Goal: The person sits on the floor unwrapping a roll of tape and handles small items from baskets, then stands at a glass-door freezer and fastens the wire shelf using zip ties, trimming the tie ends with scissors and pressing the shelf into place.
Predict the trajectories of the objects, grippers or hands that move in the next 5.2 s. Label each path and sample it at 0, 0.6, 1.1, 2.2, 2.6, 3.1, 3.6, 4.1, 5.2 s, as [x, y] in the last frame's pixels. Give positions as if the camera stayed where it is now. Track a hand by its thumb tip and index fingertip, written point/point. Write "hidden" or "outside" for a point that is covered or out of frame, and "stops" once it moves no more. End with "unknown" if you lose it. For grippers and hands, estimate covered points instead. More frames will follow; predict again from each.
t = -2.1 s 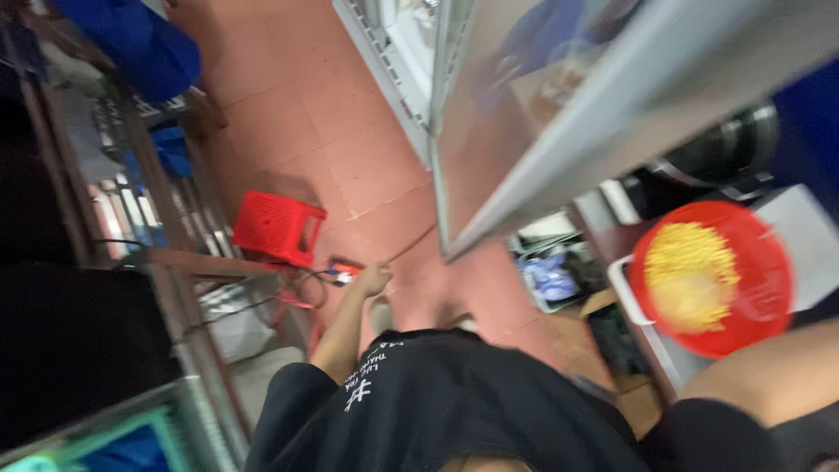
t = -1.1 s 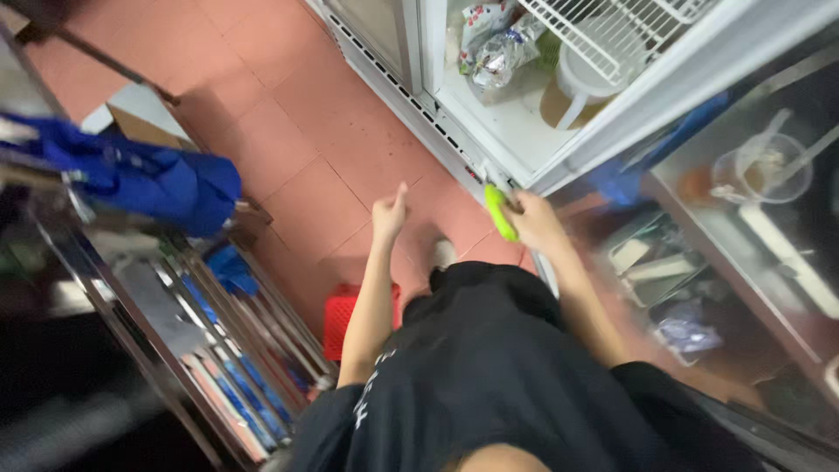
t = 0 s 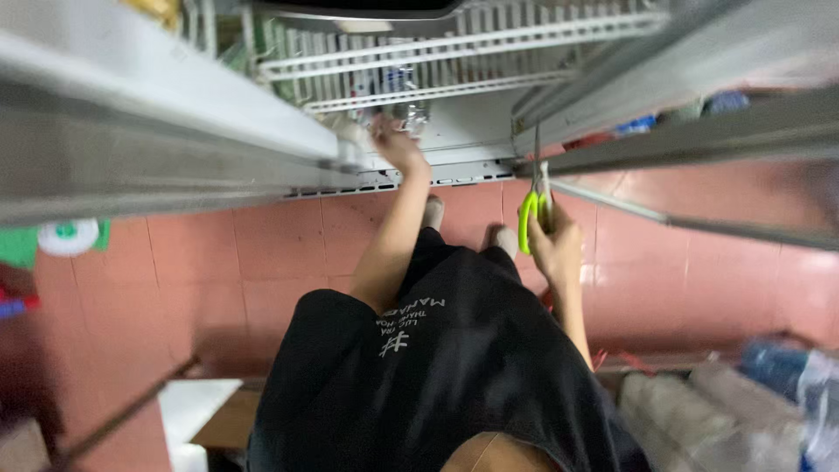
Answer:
green-handled scissors: [536, 203] [559, 180] [576, 204] [586, 101] [598, 101] [604, 96] stops
left hand: [391, 123]/[387, 110] [596, 23]/[581, 7] [585, 42]/[577, 17] [586, 74]/[584, 61] [591, 71]/[588, 61] [586, 85]/[588, 66] [593, 79]/[600, 58] [588, 79]/[602, 61] [584, 82]/[598, 68]
right hand: [528, 211]/[529, 215] [540, 190]/[565, 203] [564, 217]/[576, 230] [574, 104]/[607, 148] [595, 109]/[615, 140] [587, 72]/[604, 121] [603, 86]/[623, 125] [608, 97]/[627, 120] [597, 94]/[622, 122]

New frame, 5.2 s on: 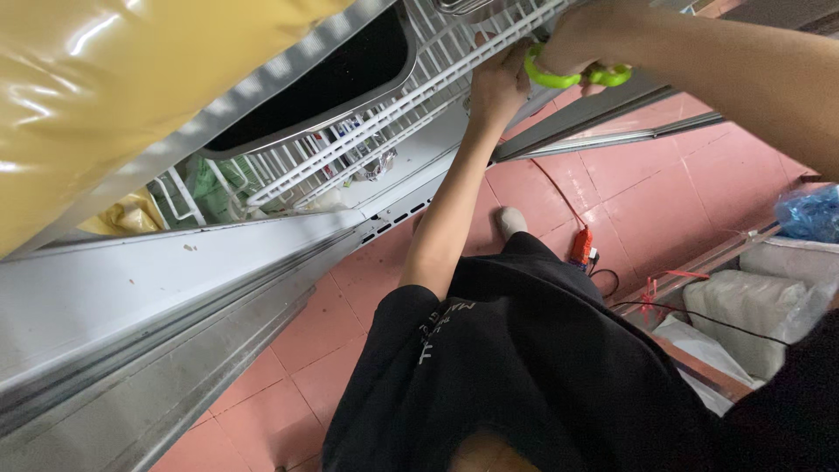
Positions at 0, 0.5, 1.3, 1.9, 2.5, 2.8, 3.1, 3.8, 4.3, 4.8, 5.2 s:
green-handled scissors: [553, 63] [558, 69] [554, 65] [572, 94] [592, 299] [586, 303] [589, 303] [565, 297] [614, 275] outside outside
white wire shelf: [389, 131] [389, 128] [388, 128] [380, 131] [380, 131] [376, 126] [375, 134] [393, 115] [408, 121] [442, 123] [442, 123]
left hand: [525, 56]/[532, 39] [525, 58]/[534, 44] [526, 50]/[536, 32] [530, 114]/[539, 97] [475, 136]/[463, 115] [462, 94]/[449, 90] [463, 118]/[442, 115] [473, 78]/[453, 81] [464, 82]/[434, 22] [427, 64]/[378, 56] [517, 206]/[511, 201]
right hand: [545, 63]/[580, 77] [556, 64]/[580, 75] [542, 68]/[561, 70] [557, 91]/[578, 88] [583, 304]/[581, 324] [578, 299]/[578, 324] [575, 286]/[580, 316] [556, 295]/[566, 322] [607, 271]/[595, 288] [832, 90]/[834, 89] outside

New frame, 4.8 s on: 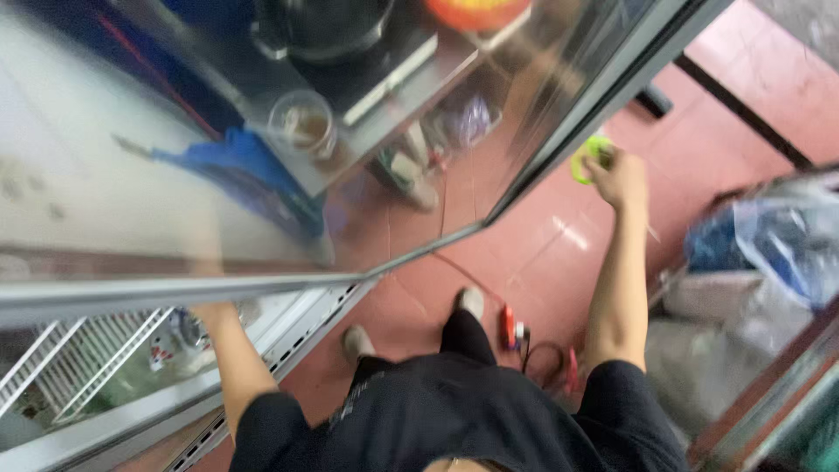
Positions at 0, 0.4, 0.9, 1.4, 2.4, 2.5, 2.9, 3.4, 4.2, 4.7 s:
green-handled scissors: [590, 159] [463, 76] [460, 70] [460, 70] [460, 70] [460, 70] hidden hidden hidden hidden
white zip tie: hidden hidden hidden hidden [393, 303] [372, 312] [303, 296] [277, 312] [259, 298] [261, 298]
white wire shelf: [98, 361] [98, 361] [98, 361] [98, 361] [98, 361] [98, 361] [98, 361] [119, 330] [144, 326] [154, 322]
left hand: [222, 248]/[179, 255] [366, 326]/[366, 321] [528, 197]/[519, 209] outside [386, 288]/[404, 299] [364, 296]/[380, 308] [311, 304]/[324, 304] [249, 217]/[246, 203] [257, 210]/[254, 198] [261, 212]/[256, 199]
right hand: [589, 163]/[599, 158] [476, 90]/[478, 82] [568, 175]/[578, 156] [555, 376]/[552, 382] [411, 299]/[408, 286] [365, 291]/[359, 286] [283, 279]/[282, 283] [268, 248]/[263, 254] [251, 224]/[249, 224] [255, 223]/[257, 216]

